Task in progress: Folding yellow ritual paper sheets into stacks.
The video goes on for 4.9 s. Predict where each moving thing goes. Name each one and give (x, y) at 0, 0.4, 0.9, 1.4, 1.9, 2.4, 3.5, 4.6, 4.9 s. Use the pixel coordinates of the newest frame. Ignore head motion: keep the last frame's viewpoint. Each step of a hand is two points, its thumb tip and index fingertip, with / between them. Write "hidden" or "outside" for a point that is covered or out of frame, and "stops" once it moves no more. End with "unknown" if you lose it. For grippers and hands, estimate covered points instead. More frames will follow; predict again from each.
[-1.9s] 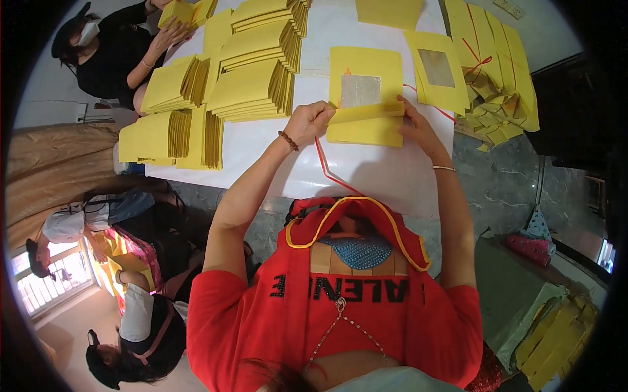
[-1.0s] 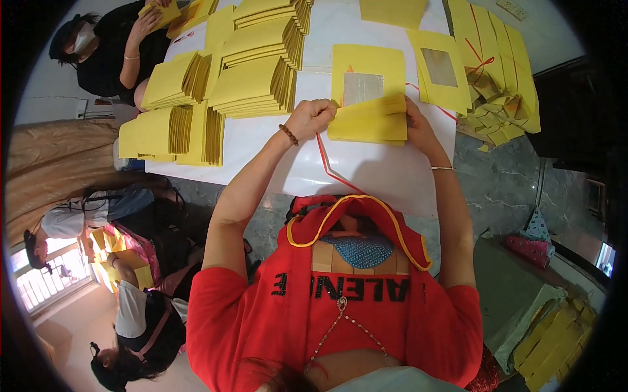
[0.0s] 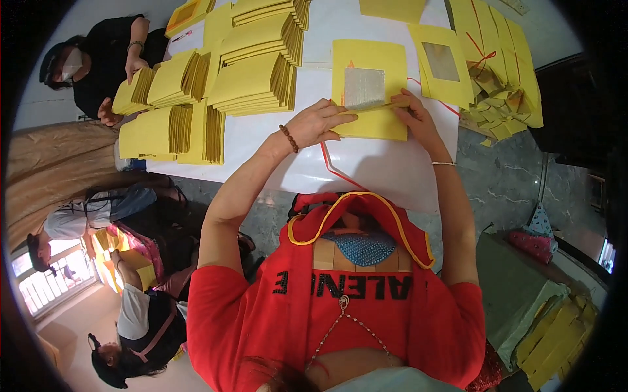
bunch of yellow ritual paper sheets with silver foil: (369, 85) (368, 86) (368, 86) (368, 87) (369, 83) (368, 82) (370, 115) (371, 94) (372, 93)
left hand: (338, 139)/(356, 117) (341, 126)/(346, 117) (337, 119)/(338, 117) (336, 123)/(334, 122) (339, 113)/(332, 108) (344, 111)/(333, 73) (341, 126)/(347, 115) (344, 94)/(330, 78) (343, 96)/(328, 77)
right hand: (399, 112)/(394, 101) (398, 112)/(393, 101) (399, 110)/(400, 90) (399, 111)/(394, 97) (402, 126)/(396, 91) (399, 109)/(393, 96) (394, 140)/(389, 128) (395, 103)/(396, 93) (395, 102)/(396, 92)

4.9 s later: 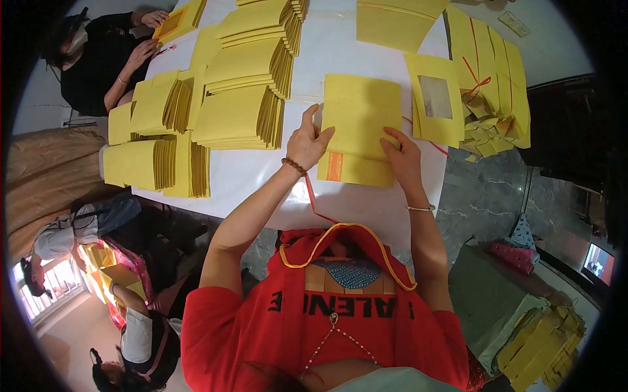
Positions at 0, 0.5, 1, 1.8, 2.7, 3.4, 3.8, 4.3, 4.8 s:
bunch of yellow ritual paper sheets with silver foil: (361, 130) (361, 135) (361, 135) (359, 134) (323, 197) (235, 182) (239, 181) (240, 183) (235, 185)
left hand: (331, 133)/(317, 110) (365, 163)/(372, 134) (357, 155)/(362, 126) (335, 146)/(337, 123) (319, 178)/(330, 159) (246, 185)/(252, 166) (257, 181)/(253, 165) (252, 182)/(250, 166) (335, 176)/(340, 159)
right hand: (384, 141)/(386, 129) (384, 141)/(387, 129) (354, 144)/(368, 118) (364, 153)/(376, 121) (438, 130)/(438, 113) (386, 154)/(383, 141) (383, 155)/(381, 142) (397, 155)/(397, 142) (385, 152)/(383, 140)

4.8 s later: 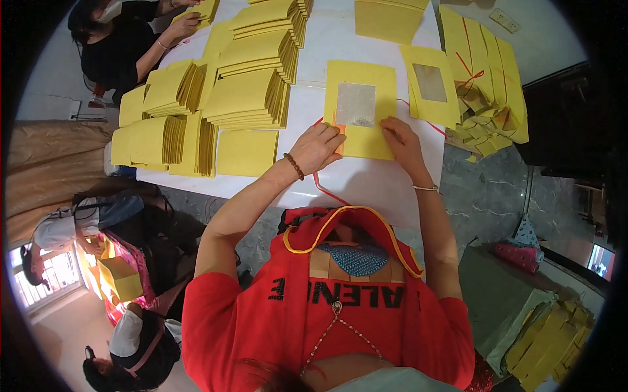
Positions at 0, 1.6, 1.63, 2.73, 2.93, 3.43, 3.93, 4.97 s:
left hand: (338, 154)/(343, 137) (340, 126)/(335, 132) (339, 127)/(336, 132) (331, 153)/(348, 136) (336, 147)/(344, 139) (332, 141)/(329, 142) (331, 149)/(335, 141) (340, 132)/(342, 119)

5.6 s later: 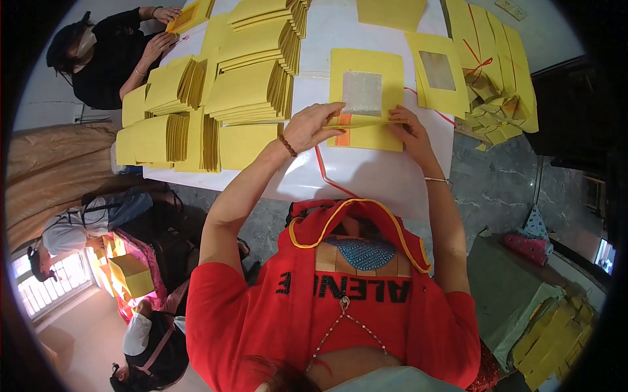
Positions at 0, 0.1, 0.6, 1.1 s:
bunch of yellow ritual paper sheets with silver foil: (366, 97) (366, 96) (365, 97) (363, 117)
left hand: (336, 124)/(341, 111) (331, 125)/(339, 105) (323, 126)/(346, 107) (327, 144)/(339, 133)
right hand: (392, 129)/(391, 118) (393, 128)/(392, 119) (392, 135)/(384, 117) (396, 153)/(387, 141)

